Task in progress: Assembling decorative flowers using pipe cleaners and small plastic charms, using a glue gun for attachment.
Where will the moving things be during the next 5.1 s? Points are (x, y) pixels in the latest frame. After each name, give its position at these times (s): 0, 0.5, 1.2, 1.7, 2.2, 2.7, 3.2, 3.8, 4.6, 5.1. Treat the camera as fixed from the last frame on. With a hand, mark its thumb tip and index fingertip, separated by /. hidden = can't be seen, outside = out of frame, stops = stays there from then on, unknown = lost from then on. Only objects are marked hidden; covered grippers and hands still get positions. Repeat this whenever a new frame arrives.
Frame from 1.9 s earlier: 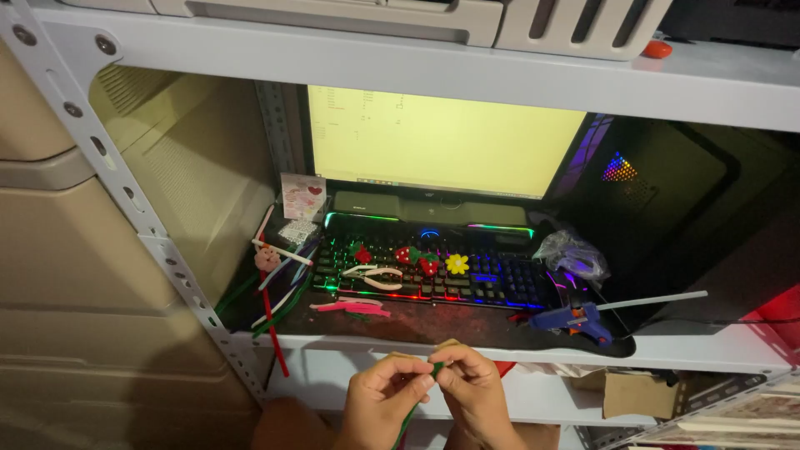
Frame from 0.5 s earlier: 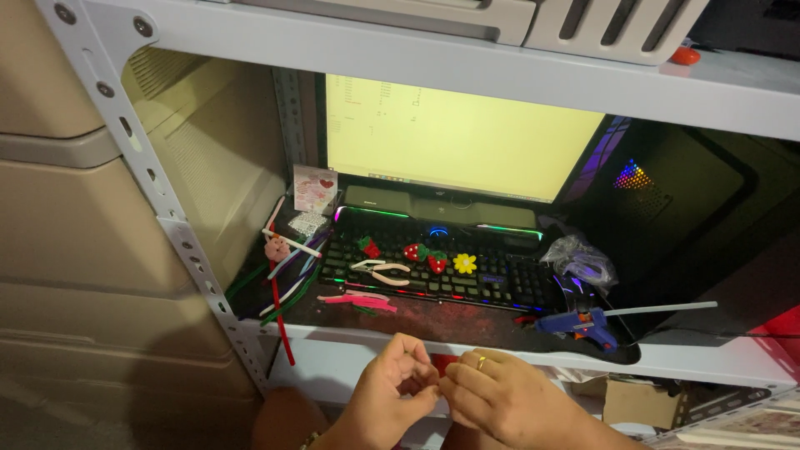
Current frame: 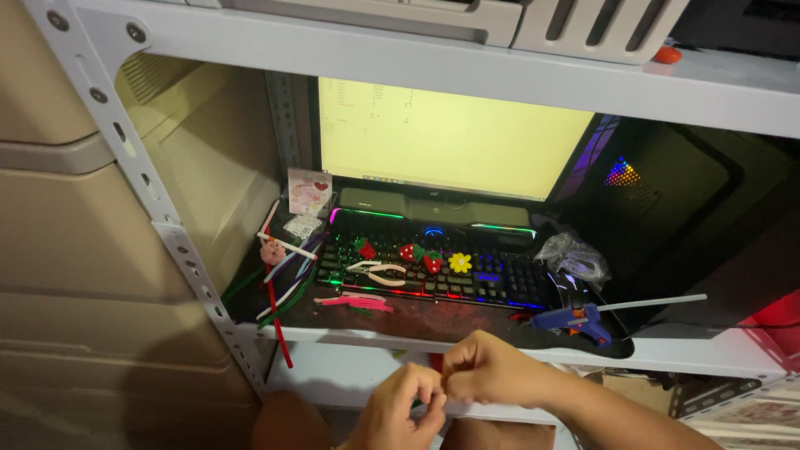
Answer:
green pipe cleaner: hidden (413, 415) (432, 362) (431, 374) (436, 379) (426, 361) (425, 360) (431, 368) (437, 371) (431, 370)
left hand: (437, 403)/(426, 398) (432, 399)/(413, 375) (426, 374)/(416, 357) (420, 360)/(421, 335) (423, 364)/(428, 345) (422, 364)/(418, 330) (422, 362)/(410, 335) stops
right hand: (456, 389)/(457, 401) (446, 404)/(429, 378) (445, 352)/(448, 370) (432, 361)/(423, 369) (434, 361)/(428, 369) (431, 378)/(430, 374) (435, 369)/(425, 371) (435, 373)/(429, 371) (443, 363)/(436, 363) (438, 363)/(435, 344)

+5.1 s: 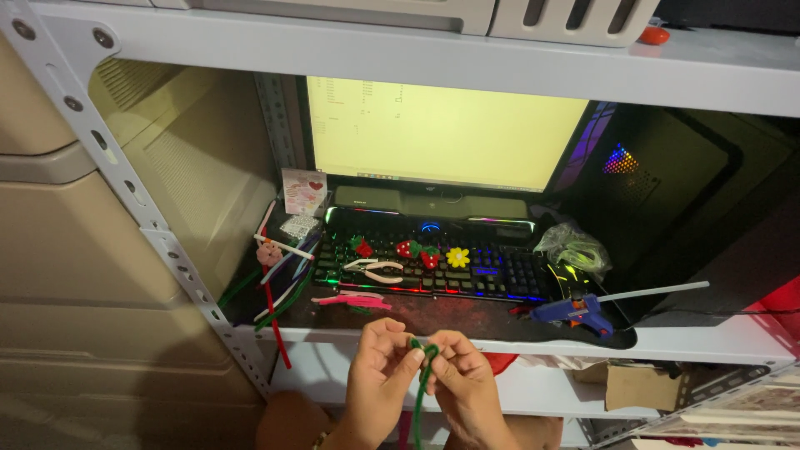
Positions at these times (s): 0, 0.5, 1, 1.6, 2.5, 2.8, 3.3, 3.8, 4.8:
green pipe cleaner: (426, 368) (436, 355) (431, 358) (430, 373) (448, 381) (438, 366) (436, 365) (437, 356) (431, 365)
left hand: (419, 358)/(402, 328) (430, 368)/(417, 330) (428, 376)/(424, 332) (440, 382)/(432, 358) (447, 393)/(437, 389) (432, 376)/(413, 357) (436, 379)/(429, 358) (428, 356)/(433, 326) (437, 354)/(438, 356)
right hand: (434, 360)/(430, 341) (442, 361)/(437, 352) (446, 374)/(438, 356) (458, 377)/(455, 383) (463, 381)/(458, 379) (472, 368)/(465, 378) (451, 378)/(448, 372) (444, 361)/(430, 365) (437, 367)/(423, 368)

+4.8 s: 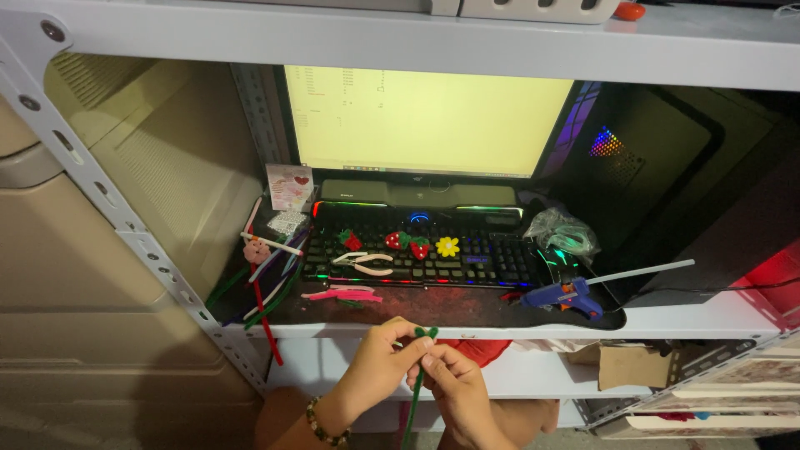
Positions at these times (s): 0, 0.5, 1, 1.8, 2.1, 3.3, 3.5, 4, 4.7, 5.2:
green pipe cleaner: (422, 356) (426, 352) (436, 350) (437, 349) (440, 350) (437, 357) (429, 353) (429, 367) stops
left hand: (427, 346)/(429, 348) (421, 343)/(427, 342) (435, 365)/(437, 342) (425, 366)/(425, 366) (423, 368)/(426, 371) (422, 362)/(422, 364) (423, 357)/(429, 356) (422, 354)/(429, 348) (428, 358)/(427, 349) (427, 360)/(430, 350)
right hand: (429, 358)/(416, 360) (434, 357)/(423, 358) (441, 355)/(434, 347) (438, 361)/(434, 351) (445, 354)/(439, 350) (441, 362)/(438, 357) (438, 363)/(434, 364) (439, 361)/(433, 359) (442, 360)/(437, 341) (441, 365)/(437, 351)

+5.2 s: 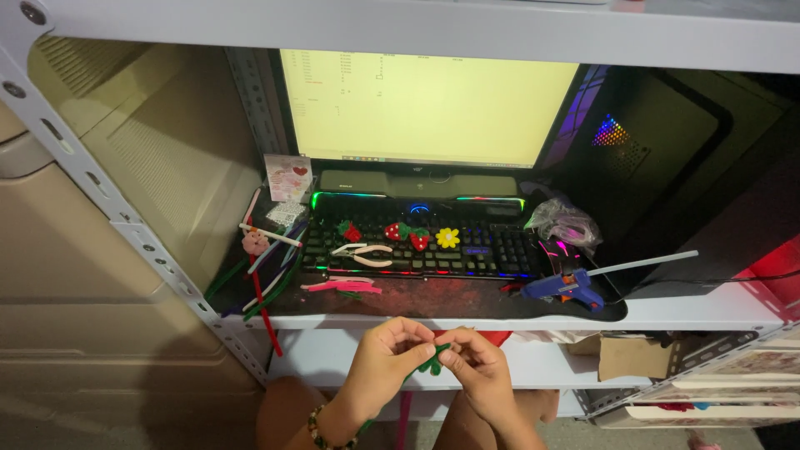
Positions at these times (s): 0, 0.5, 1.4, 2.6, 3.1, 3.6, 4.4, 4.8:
green pipe cleaner: (432, 360) (434, 364) (440, 351) (441, 354) (447, 374) (441, 392) (451, 388) (455, 386)
left hand: (428, 352)/(431, 341) (430, 355)/(436, 343) (435, 366)/(438, 351) (429, 363)/(439, 346) (437, 371)/(444, 366) (443, 381)/(448, 379) (453, 384)/(459, 375) (444, 384)/(447, 386)
right hand: (442, 356)/(438, 343) (440, 362)/(437, 351) (447, 362)/(444, 352) (458, 355)/(446, 345) (464, 378)/(452, 356) (467, 389)/(452, 363) (469, 381)/(468, 385) (468, 397)/(461, 379)

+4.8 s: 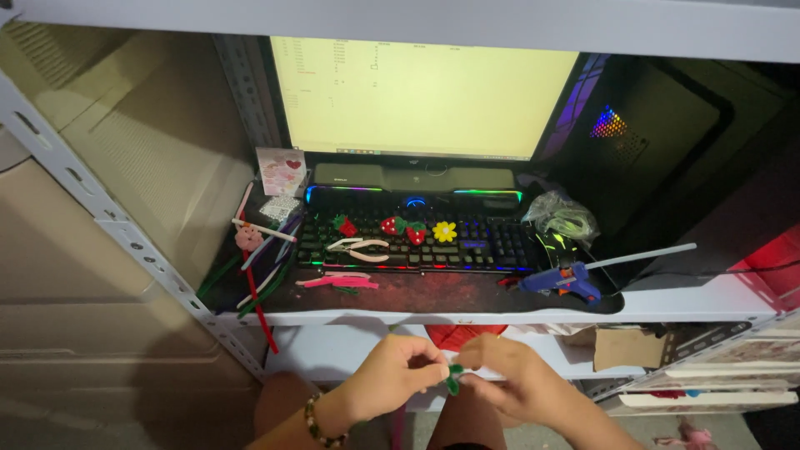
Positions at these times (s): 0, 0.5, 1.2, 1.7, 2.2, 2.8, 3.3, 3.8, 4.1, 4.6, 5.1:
green pipe cleaner: (452, 376) (449, 374) (443, 337) (438, 324) stops
left hand: (442, 375)/(444, 376) (449, 377)/(448, 374) (434, 342)/(440, 337) (423, 320)/(427, 319) (430, 328)/(435, 327) (424, 334)/(431, 329) (429, 331)/(436, 325) (433, 332)/(440, 321) (417, 321)/(430, 299) (433, 336)/(443, 306) (433, 332)/(441, 314)
right hand: (466, 387)/(458, 369) (469, 361)/(464, 366) (447, 347)/(438, 341) (445, 334)/(437, 336) (440, 341)/(433, 348) (446, 337)/(438, 344) (445, 338)/(435, 340) (448, 339)/(443, 336) (450, 335)/(444, 336) (449, 339)/(443, 334) (444, 343)/(442, 335)

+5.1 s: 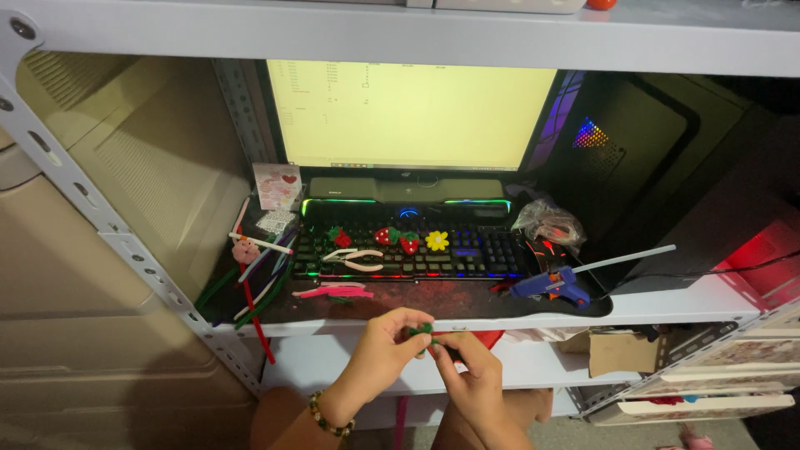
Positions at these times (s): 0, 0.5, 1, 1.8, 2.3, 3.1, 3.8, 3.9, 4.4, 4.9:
green pipe cleaner: (425, 333) (424, 333) (428, 337) (430, 342) (427, 350) (428, 349) (434, 355) (435, 345) stops
left hand: (425, 340)/(432, 324) (424, 343)/(431, 323) (431, 347)/(432, 322) (428, 348)/(427, 328) (425, 354)/(427, 327) (431, 366)/(431, 329) (441, 367)/(439, 322) (437, 360)/(431, 314) stops
right hand: (436, 351)/(434, 343) (436, 352)/(435, 344) (446, 346)/(442, 346) (445, 347)/(440, 339) (442, 361)/(438, 341) (449, 366)/(438, 350) (457, 358)/(458, 366) (462, 343)/(462, 357) (456, 359)/(457, 365) (453, 366)/(445, 351)

